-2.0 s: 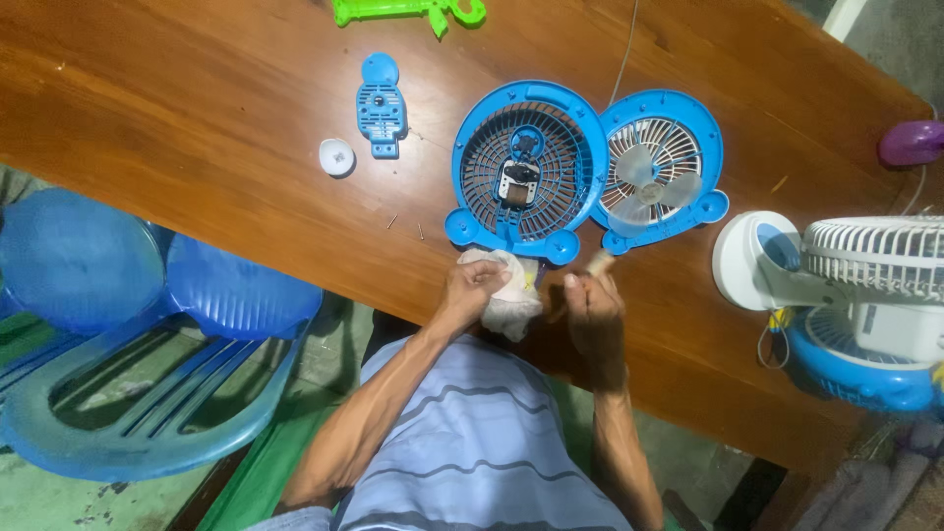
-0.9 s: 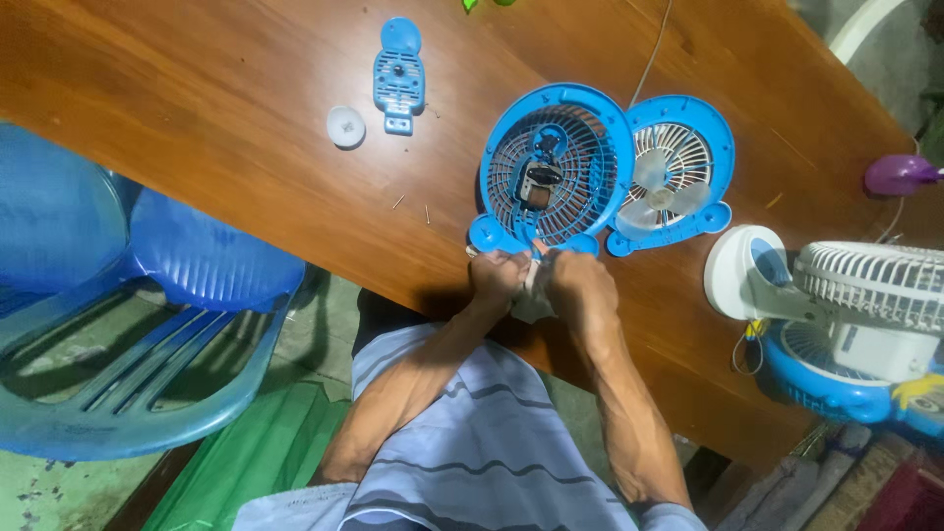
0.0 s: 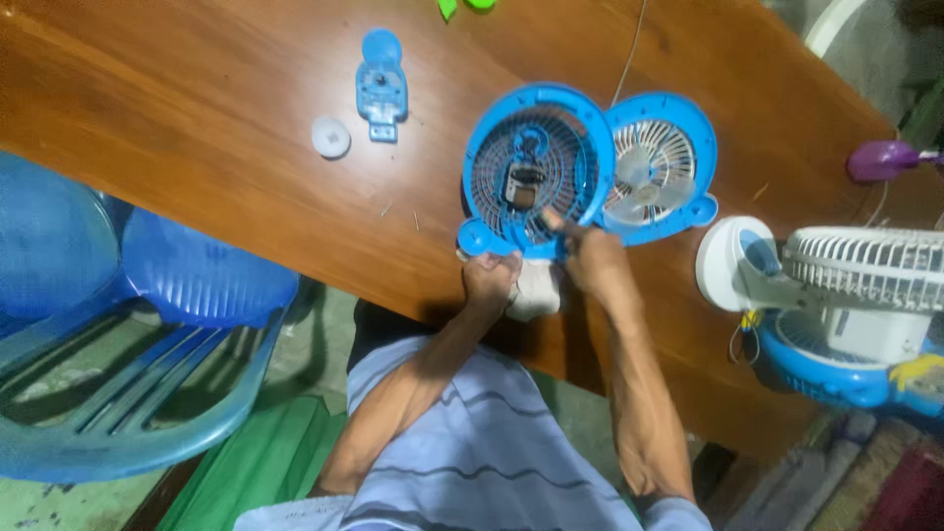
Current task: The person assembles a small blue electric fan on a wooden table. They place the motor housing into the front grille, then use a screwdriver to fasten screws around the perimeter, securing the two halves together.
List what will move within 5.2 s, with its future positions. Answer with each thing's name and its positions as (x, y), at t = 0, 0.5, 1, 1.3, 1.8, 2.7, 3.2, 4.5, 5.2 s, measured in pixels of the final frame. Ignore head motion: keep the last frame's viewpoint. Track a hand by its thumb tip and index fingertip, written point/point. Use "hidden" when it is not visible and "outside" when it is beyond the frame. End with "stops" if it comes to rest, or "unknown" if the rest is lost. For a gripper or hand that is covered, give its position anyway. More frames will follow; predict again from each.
blue fan grille housing with motor: (537, 168) (536, 168) (531, 173) (531, 173) (527, 166) (535, 172) (528, 182) (527, 185) (546, 183)
small orange-handled brush: (559, 224) (546, 249) (511, 247) (512, 246) (551, 237) (574, 245) (568, 267) hidden hidden
left hand: (518, 254)/(514, 253) (516, 256)/(516, 255) (505, 260)/(506, 248) (503, 259)/(503, 247) (504, 256)/(503, 247) (494, 248)/(487, 268) (503, 223)/(520, 175) (507, 219)/(519, 174) (466, 194)/(464, 184)
right hand: (573, 245)/(555, 219) (557, 263)/(554, 253) (516, 256)/(519, 264) (523, 258)/(526, 254) (561, 252)/(560, 239) (561, 266)/(566, 266) (560, 265)/(568, 256) (525, 251)/(527, 250) (549, 247)/(554, 238)

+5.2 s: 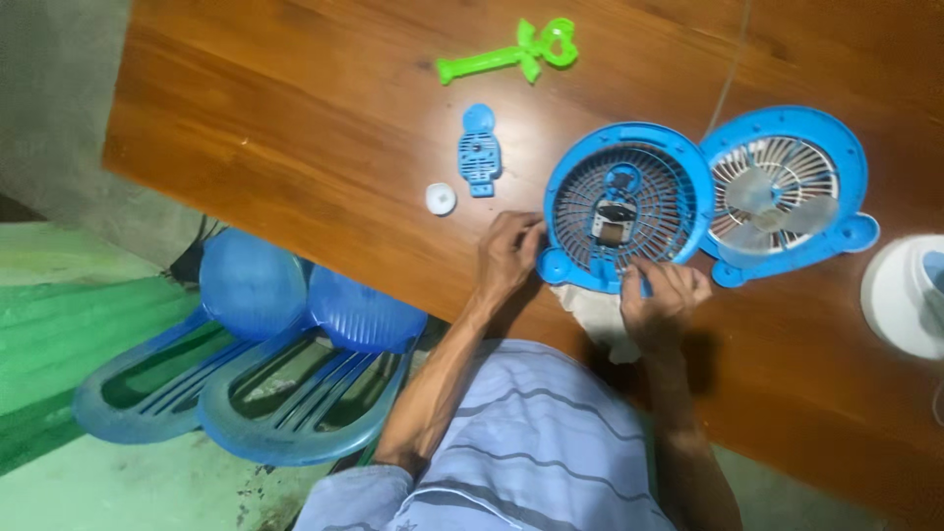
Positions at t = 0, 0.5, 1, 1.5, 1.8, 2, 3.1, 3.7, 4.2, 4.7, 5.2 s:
blue slotted motor cover: (478, 152) (478, 152) (479, 150) (491, 150) (493, 166) (491, 168) (614, 246) (615, 230) stops
left hand: (540, 226)/(537, 217) (470, 208)/(444, 198) (507, 168)/(458, 153) (501, 164)/(471, 160) (497, 169)/(481, 176) (493, 172)/(477, 175) (606, 251)/(592, 241) (594, 231)/(593, 229) (593, 229)/(592, 229) (593, 225)/(592, 224) (598, 217)/(588, 223)
right hand: (631, 270)/(636, 261) (558, 272)/(562, 261) (568, 280)/(573, 272) (574, 282)/(579, 277) (569, 279)/(574, 273) (571, 281)/(575, 274) (617, 278)/(633, 259) (621, 257)/(639, 243) (621, 257)/(631, 246) (617, 252)/(628, 246) (632, 253)/(632, 245)

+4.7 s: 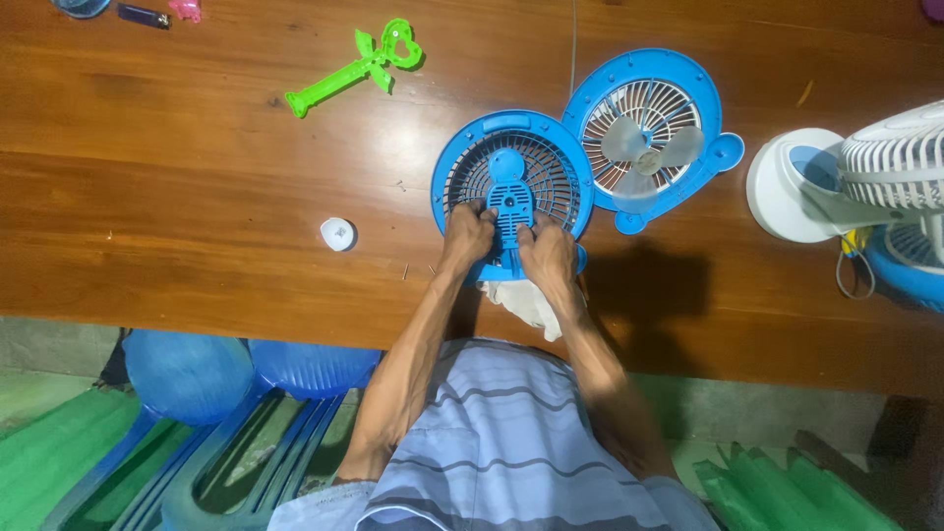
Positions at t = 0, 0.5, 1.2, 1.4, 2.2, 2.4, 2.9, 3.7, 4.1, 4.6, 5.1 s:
left hand: (492, 207)/(493, 205) (493, 198)/(489, 205) (491, 198)/(490, 208) (491, 198)/(490, 208) (490, 200)/(485, 186) (491, 200)/(487, 185) (494, 202)/(490, 192) (495, 202)/(487, 188) (493, 202)/(484, 189) (493, 205)/(489, 207) (491, 207)/(486, 207)
right hand: (522, 225)/(533, 216) (535, 222)/(536, 213) (532, 201)/(534, 192) (531, 200)/(533, 192) (533, 203)/(529, 193) (532, 206)/(529, 196) (535, 205)/(530, 206) (533, 204)/(533, 197) (544, 209)/(537, 194) (538, 205)/(536, 192) (529, 209)/(533, 197)

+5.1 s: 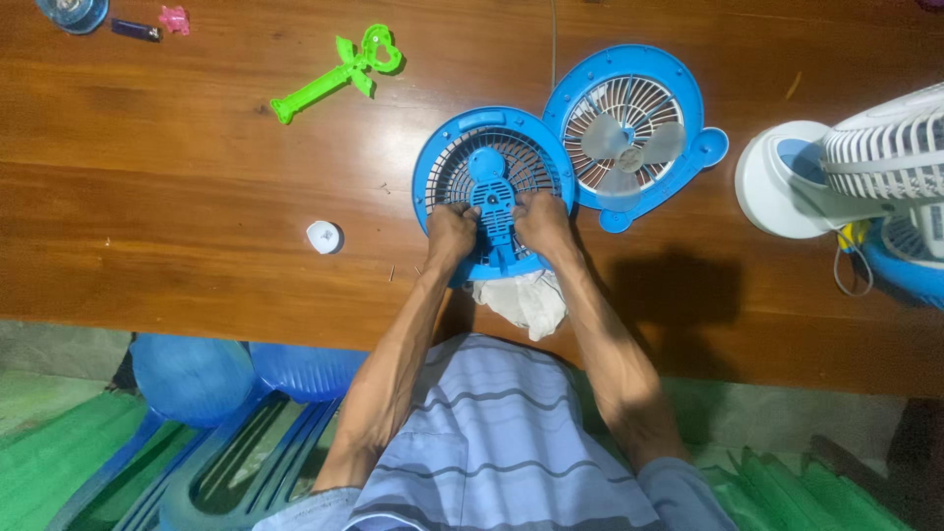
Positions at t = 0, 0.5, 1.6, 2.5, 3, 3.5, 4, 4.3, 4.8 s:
left hand: (476, 207)/(472, 207) (477, 210)/(468, 191) (487, 210)/(475, 172) (490, 239)/(479, 165) (489, 243)/(483, 169) (493, 239)/(488, 165) (491, 239)/(463, 166) (483, 241)/(463, 201) (484, 259)/(475, 236)
right hand: (514, 208)/(519, 196) (514, 211)/(520, 200) (514, 194)/(514, 175) (514, 192)/(516, 171) (516, 193)/(514, 162) (543, 189)/(534, 172) (607, 221)/(597, 219) (601, 249)/(595, 243) (558, 239)/(558, 242)

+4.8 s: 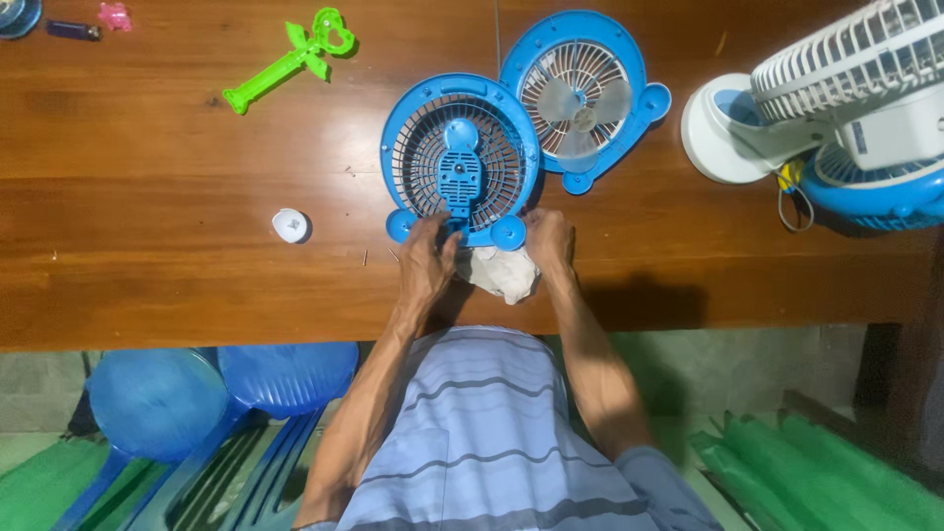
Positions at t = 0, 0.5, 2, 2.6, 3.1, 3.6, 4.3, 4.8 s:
purple-handled screwdriver: hidden hidden (491, 221) (514, 156) (495, 143) (494, 140) (493, 140) (464, 132)
left hand: (456, 235)/(445, 213) (422, 220)/(418, 211) (450, 199)/(462, 198) (462, 192)/(426, 167) (482, 202)/(426, 158) stops
right hand: (525, 216)/(526, 219) (540, 217)/(536, 218) (493, 235)/(499, 212) (519, 162)/(535, 145) (496, 149)/(511, 132) (494, 146)/(509, 131) (489, 146)/(506, 132) (463, 143)/(473, 124)

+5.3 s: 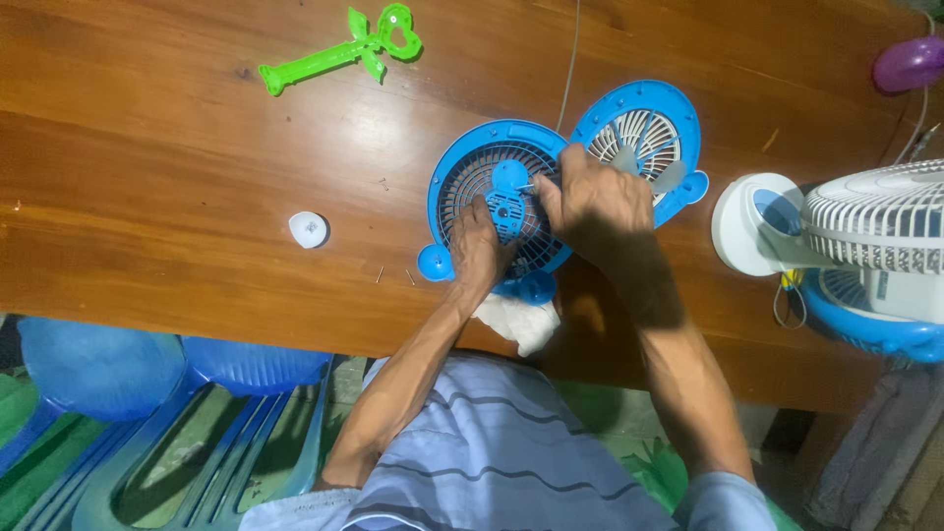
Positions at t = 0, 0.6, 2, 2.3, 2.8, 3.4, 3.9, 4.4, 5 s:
right hand: (533, 183)/(570, 176) (533, 179)/(568, 159) (535, 167)/(579, 146) (537, 165)/(583, 147) (538, 179)/(571, 164) (543, 179)/(565, 162) (535, 182)/(565, 151) (534, 181)/(569, 174) (540, 186)/(561, 174)

